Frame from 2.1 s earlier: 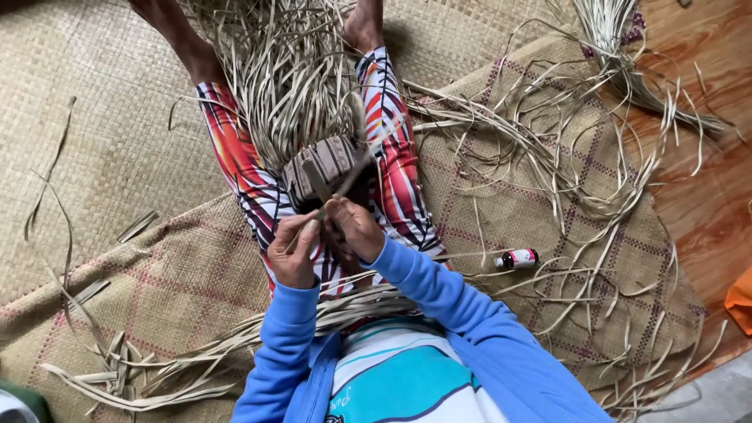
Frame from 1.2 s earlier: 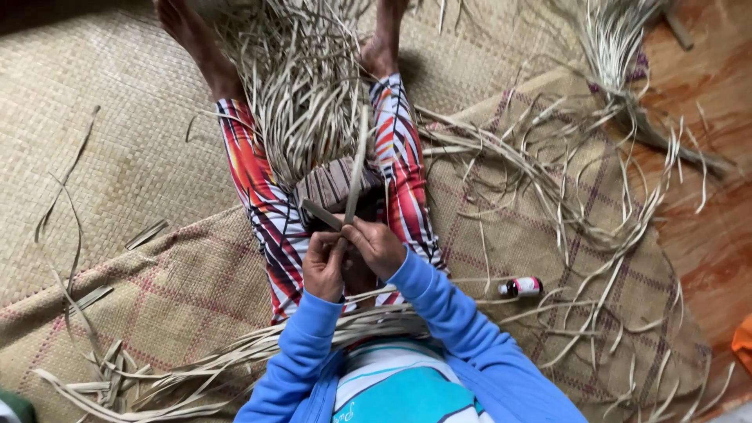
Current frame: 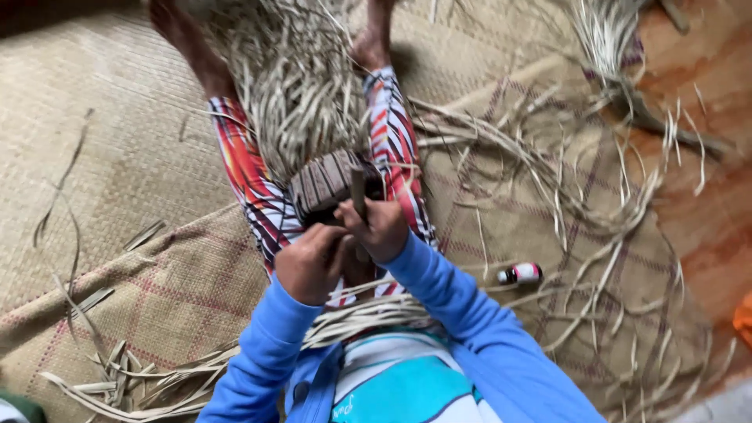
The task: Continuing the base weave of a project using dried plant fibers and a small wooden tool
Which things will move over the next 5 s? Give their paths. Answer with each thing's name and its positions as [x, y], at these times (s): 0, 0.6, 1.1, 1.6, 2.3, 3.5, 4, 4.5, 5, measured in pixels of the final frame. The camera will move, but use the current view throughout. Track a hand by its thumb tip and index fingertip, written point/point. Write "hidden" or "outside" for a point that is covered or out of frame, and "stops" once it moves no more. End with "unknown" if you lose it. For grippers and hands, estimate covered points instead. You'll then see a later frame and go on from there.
small flat wooden stick tool: [358, 194] [452, 137] [369, 178] [427, 157] [374, 198] [340, 220] [374, 186] [473, 136] [335, 231]
long dried leaf strip: [353, 217] [314, 221] [318, 240] [384, 211] [380, 207] [363, 273] [368, 255] [360, 247] [357, 275]
left hand: [351, 238]/[348, 235] [184, 271]/[186, 262] [266, 230]/[268, 212] [360, 223]/[365, 227] [369, 233]/[370, 238] [349, 269]/[343, 264] [350, 279]/[347, 282] [317, 288]/[312, 296] [353, 284]/[355, 276]
right hand: [341, 206]/[356, 228] [440, 139]/[439, 141] [360, 189]/[381, 198] [413, 161]/[410, 177] [362, 206]/[379, 222] [341, 235]/[359, 242] [378, 196]/[390, 209] [469, 138]/[474, 166] [340, 254]/[349, 255]

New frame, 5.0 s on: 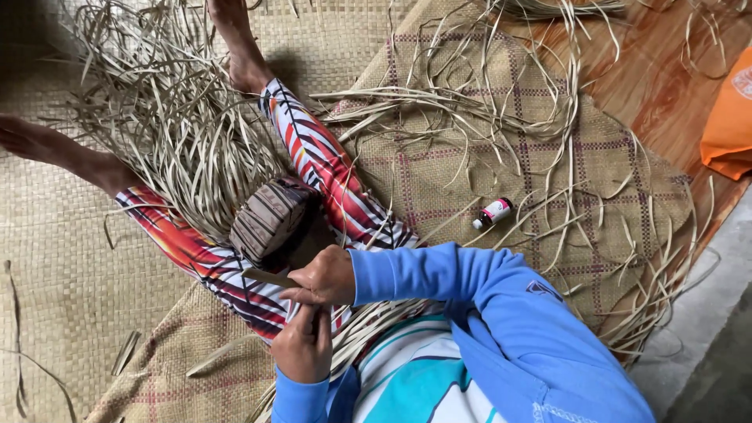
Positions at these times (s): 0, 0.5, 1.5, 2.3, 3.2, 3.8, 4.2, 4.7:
small flat wooden stick tool: [273, 278] [336, 136] [287, 242] [285, 284] [391, 122] [274, 302] [270, 313] [299, 201]
long dried leaf strip: [320, 303] [334, 278] [320, 292] [300, 272] [299, 305] [304, 255] [331, 253] [329, 289]
left hand: [323, 312]/[320, 304] [313, 355]/[318, 357] [323, 307]/[331, 315] [318, 312]/[323, 322] outside [322, 341]/[318, 333] [321, 335]/[318, 339] [315, 359]/[322, 357]
right hand: [288, 298]/[302, 290] [344, 135]/[356, 141] [294, 257]/[307, 242] [290, 300]/[314, 295] [391, 132]/[403, 138] [289, 317]/[309, 315] [291, 326]/[295, 318] [310, 209]/[329, 213]

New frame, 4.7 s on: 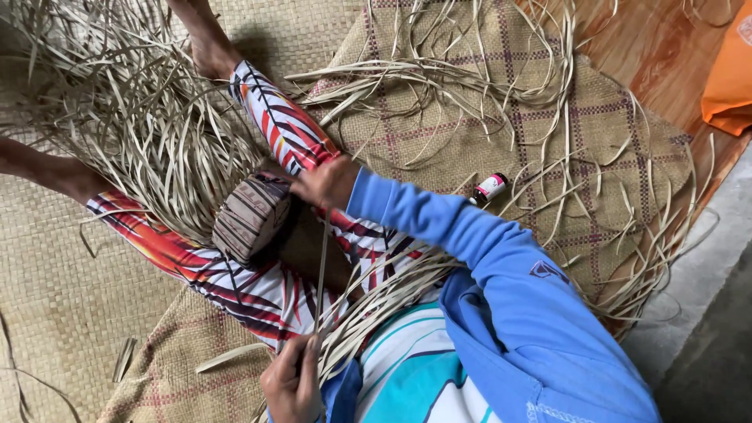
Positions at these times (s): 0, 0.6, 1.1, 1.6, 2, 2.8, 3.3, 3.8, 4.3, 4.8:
small flat wooden stick tool: [282, 179] [275, 241] [275, 205] [351, 92] [298, 291] [318, 148] [297, 198] [282, 256] [376, 82] [289, 281]
long dried leaf strip: [323, 270] [317, 299] [324, 284] [303, 268] [302, 246] [308, 282] [307, 272] [332, 299] [308, 269] [323, 235]
left hand: [316, 343]/[322, 340] [317, 323]/[318, 322] [331, 333]/[336, 336] [304, 345]/[308, 344] [328, 316]/[328, 314] [304, 363]/[311, 363] [311, 331]/[312, 334] [333, 317]/[333, 324] [289, 374]/[295, 380] [313, 308]/[315, 319]
right hand: [295, 186]/[316, 188] [293, 265]/[295, 270] [284, 216]/[308, 220] [345, 107]/[364, 124] [308, 309]/[331, 298] [324, 157]/[333, 156] [308, 226]/[317, 237] [292, 266]/[316, 263] [374, 89]/[393, 103] [292, 298]/[314, 300]

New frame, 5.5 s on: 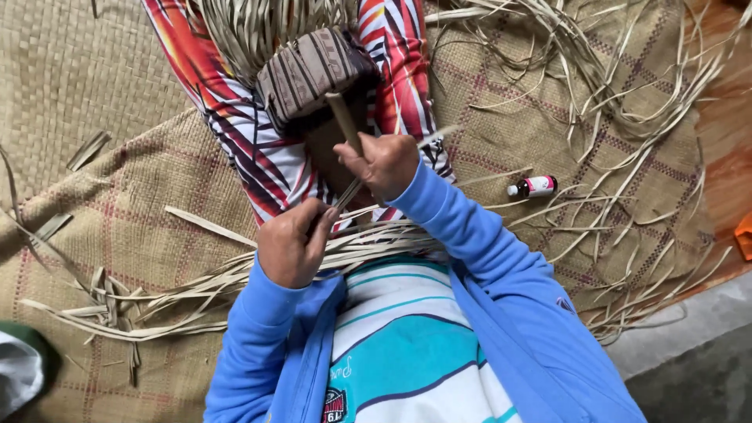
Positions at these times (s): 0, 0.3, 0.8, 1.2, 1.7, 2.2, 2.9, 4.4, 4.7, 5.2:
small flat wooden stick tool: [347, 126] [397, 84] [473, 54] [290, 183] [332, 132] [416, 80] [382, 117] [496, 43] [323, 167] [364, 95]
long dried leaf strip: [349, 194] [343, 186] [318, 191] [366, 182] [325, 216] [277, 229] [252, 150] [354, 205] [348, 224] [366, 204]
left hand: [334, 213]/[330, 222] [294, 234]/[295, 242] [261, 257]/[263, 261] [302, 240]/[300, 240] [293, 255]/[293, 255] [218, 331]/[217, 328] [360, 176]/[357, 146] [315, 248]/[311, 250] [338, 234]/[337, 234] [343, 255]/[338, 255]
right hand: [335, 149]/[359, 162] [380, 100]/[404, 117] [461, 57]/[463, 80] [294, 211]/[300, 217] [332, 156]/[345, 163] [405, 97]/[420, 113] [371, 133]/[390, 140] [486, 36]/[500, 33] [330, 193]/[335, 192] [370, 115]/[383, 124]

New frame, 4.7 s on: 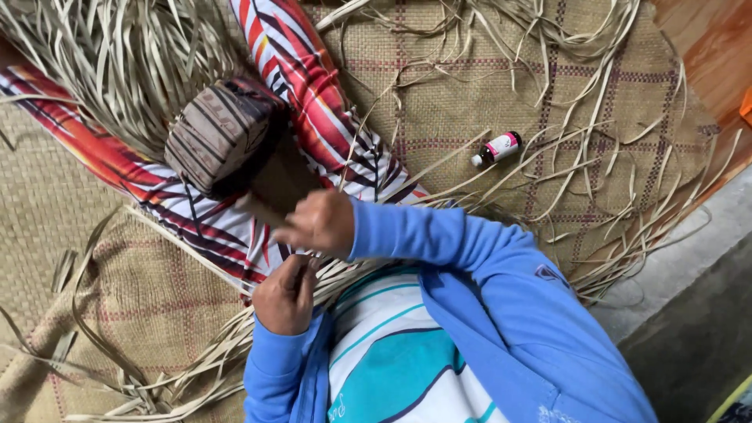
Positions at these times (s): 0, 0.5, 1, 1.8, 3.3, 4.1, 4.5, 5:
small flat wooden stick tool: [266, 215] [286, 120] outside [278, 237] [281, 197] [264, 248] [276, 147] [331, 16]
long dried leaf strip: [315, 256] [327, 228] [298, 215] [298, 201] [320, 250] [309, 200] [322, 236] [325, 239]
left hand: [311, 267]/[310, 267] [319, 288]/[314, 291] [284, 288]/[286, 290] [312, 270]/[310, 273] [325, 287]/[323, 290] [316, 285]/[316, 279] [319, 296]/[317, 302] [304, 309]/[304, 309]
right hand: [282, 237]/[289, 233] [300, 138]/[319, 139] outside/[382, 10] [274, 246]/[299, 241] [291, 214]/[321, 218] [275, 268]/[287, 262] [286, 161]/[314, 166] [323, 27]/[349, 47]

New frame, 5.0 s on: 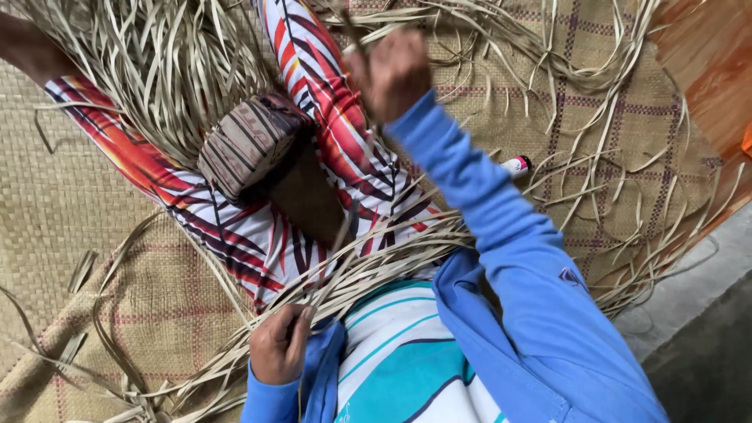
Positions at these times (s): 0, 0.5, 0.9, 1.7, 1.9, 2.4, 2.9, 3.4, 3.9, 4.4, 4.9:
small flat wooden stick tool: [356, 41] [278, 235] [333, 61] [274, 211] [333, 82] [298, 154] [285, 192] [418, 39] [324, 233] [300, 235] [352, 177]
long dried leaf strip: [335, 247] [328, 270] [337, 231] [326, 268] [334, 244] [311, 249] [309, 270] [278, 218] [295, 230] [299, 238] [309, 252]
left hand: [311, 314]/[311, 314] [330, 283]/[330, 283] [310, 334]/[313, 337] [327, 297]/[324, 303] [310, 333]/[313, 336] [280, 307]/[279, 307] [303, 318]/[301, 322] [256, 336]/[262, 337] [290, 275]/[299, 278] [302, 265]/[310, 267] [267, 287]/[267, 287]
right hand: [348, 51]/[370, 70] [283, 247]/[300, 241] [345, 80]/[354, 85] [285, 225]/[306, 225] [337, 101]/[350, 106] [301, 177]/[318, 183] [298, 208]/[320, 216] [410, 48]/[417, 47] [336, 242]/[342, 245] [308, 239]/[325, 267] [363, 178]/[379, 211]

